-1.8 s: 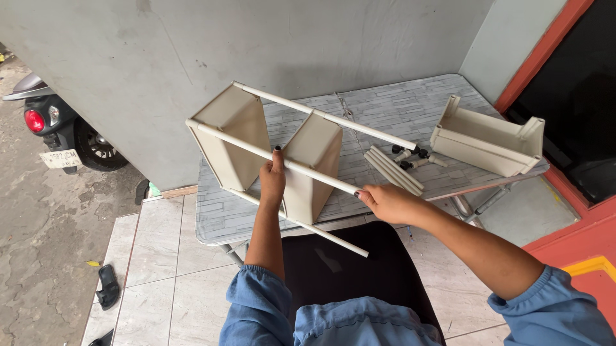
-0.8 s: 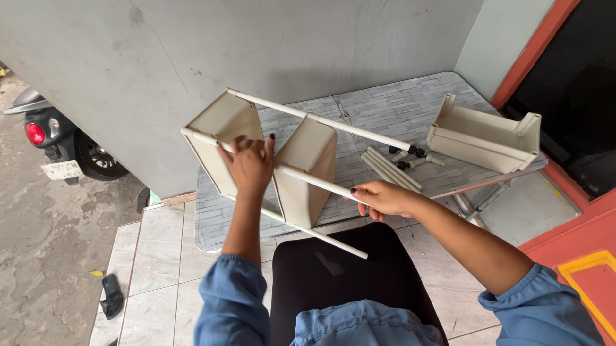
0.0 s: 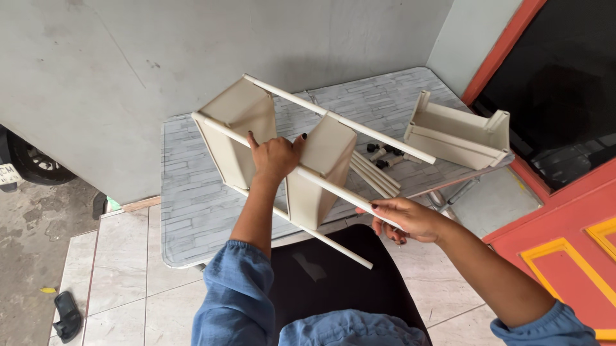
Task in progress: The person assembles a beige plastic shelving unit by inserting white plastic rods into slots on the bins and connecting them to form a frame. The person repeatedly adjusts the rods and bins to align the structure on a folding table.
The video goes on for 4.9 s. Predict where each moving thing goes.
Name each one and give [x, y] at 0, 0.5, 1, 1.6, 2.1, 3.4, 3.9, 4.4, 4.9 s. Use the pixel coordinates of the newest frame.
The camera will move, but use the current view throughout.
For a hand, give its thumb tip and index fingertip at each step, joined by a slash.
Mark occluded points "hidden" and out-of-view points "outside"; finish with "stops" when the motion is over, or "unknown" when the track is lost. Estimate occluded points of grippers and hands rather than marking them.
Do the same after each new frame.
beige two-bin shelf frame: [279, 154] [279, 153] [278, 154] [276, 154] [285, 140] [300, 116] [306, 114] stops
white plastic rod: [349, 198] [345, 195] [343, 195] [343, 196] [344, 184] [341, 188] [354, 177] stops
left hand: [301, 136]/[285, 159] [297, 135]/[286, 161] [296, 135]/[285, 159] [295, 135]/[283, 160] [309, 131]/[296, 151] [321, 126]/[307, 147] [337, 114]/[321, 135] stops
right hand: [376, 207]/[359, 212] [373, 210]/[358, 213] [369, 218]/[367, 201] [370, 221]/[373, 203] [370, 209]/[371, 189] [368, 212]/[371, 199] [374, 200]/[382, 184] [376, 201]/[384, 188] [373, 204]/[387, 186]

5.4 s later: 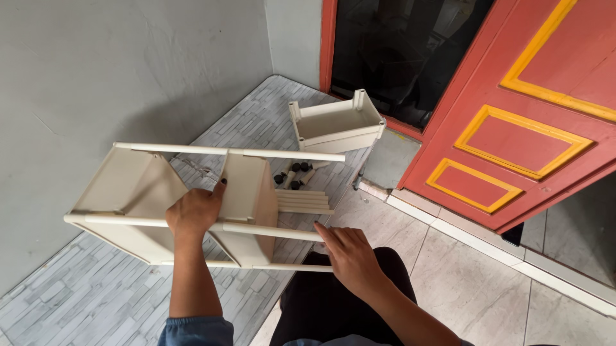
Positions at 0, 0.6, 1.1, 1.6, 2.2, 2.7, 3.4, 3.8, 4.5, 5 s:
right hand: [326, 246]/[320, 224] [321, 247]/[311, 229] [320, 239]/[311, 227] [319, 234]/[307, 221] [313, 235]/[308, 216] [316, 231]/[304, 219] [322, 231]/[317, 228] [322, 229]/[316, 215] [314, 241]/[310, 219] [315, 236]/[310, 222]

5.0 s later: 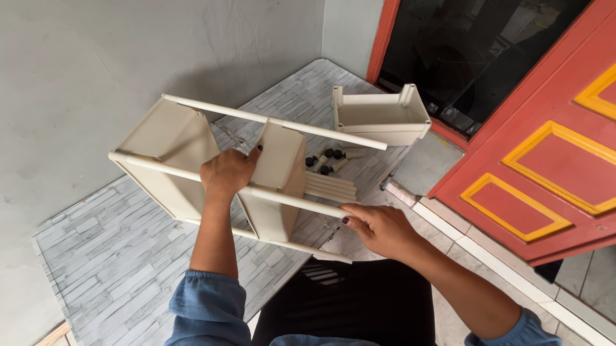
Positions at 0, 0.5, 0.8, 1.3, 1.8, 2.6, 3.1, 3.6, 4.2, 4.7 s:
white plastic rod: [304, 204] [304, 204] [304, 204] [303, 204] [302, 204] [302, 205] [302, 207] [332, 200] [331, 183] [321, 180]
left hand: [258, 148]/[246, 177] [259, 148]/[246, 172] [258, 147]/[245, 173] [257, 148]/[244, 177] [257, 149]/[244, 179] [254, 149]/[242, 179] [253, 151]/[242, 182] [252, 152]/[242, 180] [249, 153]/[239, 182] [247, 158]/[240, 186]
right hand: [346, 223]/[342, 209] [345, 222]/[342, 208] [345, 223]/[344, 206] [343, 222]/[340, 205] [346, 223]/[344, 210] [340, 222]/[336, 215] [341, 223]/[339, 207] [374, 213]/[367, 203] [360, 201]/[354, 190] [340, 193]/[337, 184]

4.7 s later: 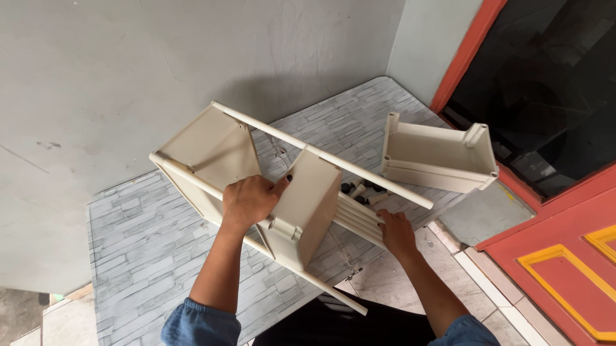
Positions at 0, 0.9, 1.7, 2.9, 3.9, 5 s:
beige two-bin shelf frame: [254, 185] [246, 190] [183, 230] [195, 203] [171, 246] [182, 240]
white plastic rod: [376, 179] [372, 185] [253, 312] [247, 289] [217, 335] [231, 325]
left hand: [288, 178]/[276, 204] [283, 179]/[269, 206] [189, 274]/[185, 288] [178, 258]/[197, 255] [155, 289]/[132, 292] [194, 252]/[194, 277]
right hand: [379, 225]/[378, 215] [449, 192]/[425, 190] [320, 329]/[313, 307] [297, 312]/[286, 293] [278, 344]/[279, 316] [278, 328]/[291, 340]

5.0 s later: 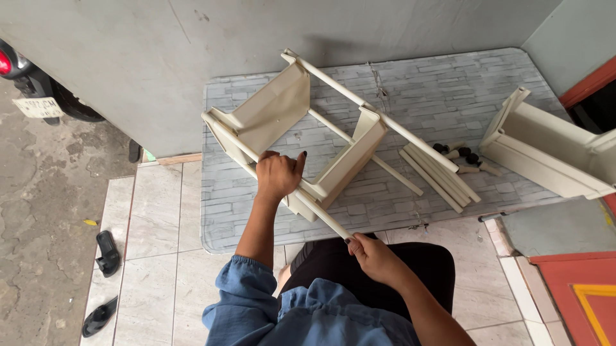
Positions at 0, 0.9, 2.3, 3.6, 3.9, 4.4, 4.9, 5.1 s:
white plastic rod: [327, 219] [331, 221] [328, 220] [328, 222] [328, 222] [341, 236] [330, 228] [327, 225]

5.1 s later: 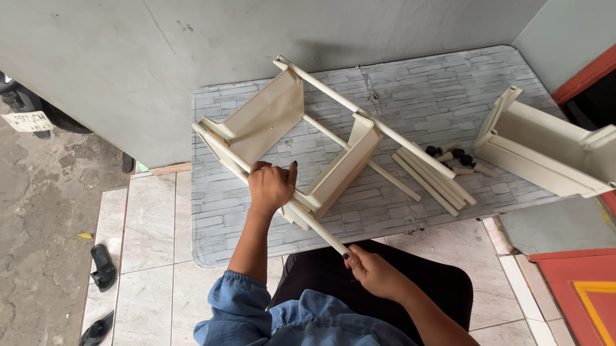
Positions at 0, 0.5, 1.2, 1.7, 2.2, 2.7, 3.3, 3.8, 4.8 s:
white plastic rod: [323, 234] [338, 244] [328, 237] [326, 234] [329, 236] [327, 232] [326, 233] [329, 232] [420, 187]
left hand: [295, 163]/[286, 185] [294, 163]/[286, 185] [295, 163]/[286, 185] [295, 164]/[286, 186] [294, 162]/[286, 185] [294, 163]/[285, 185] [294, 163]/[286, 185] [294, 163]/[286, 184] [353, 160]/[338, 138]
right hand: [345, 252]/[348, 265] [353, 246]/[343, 262] [349, 252]/[346, 269] [348, 255]/[352, 268] [356, 249]/[356, 271] [349, 256]/[356, 264] [350, 251]/[353, 270] [350, 257]/[361, 256] [438, 219]/[441, 205]

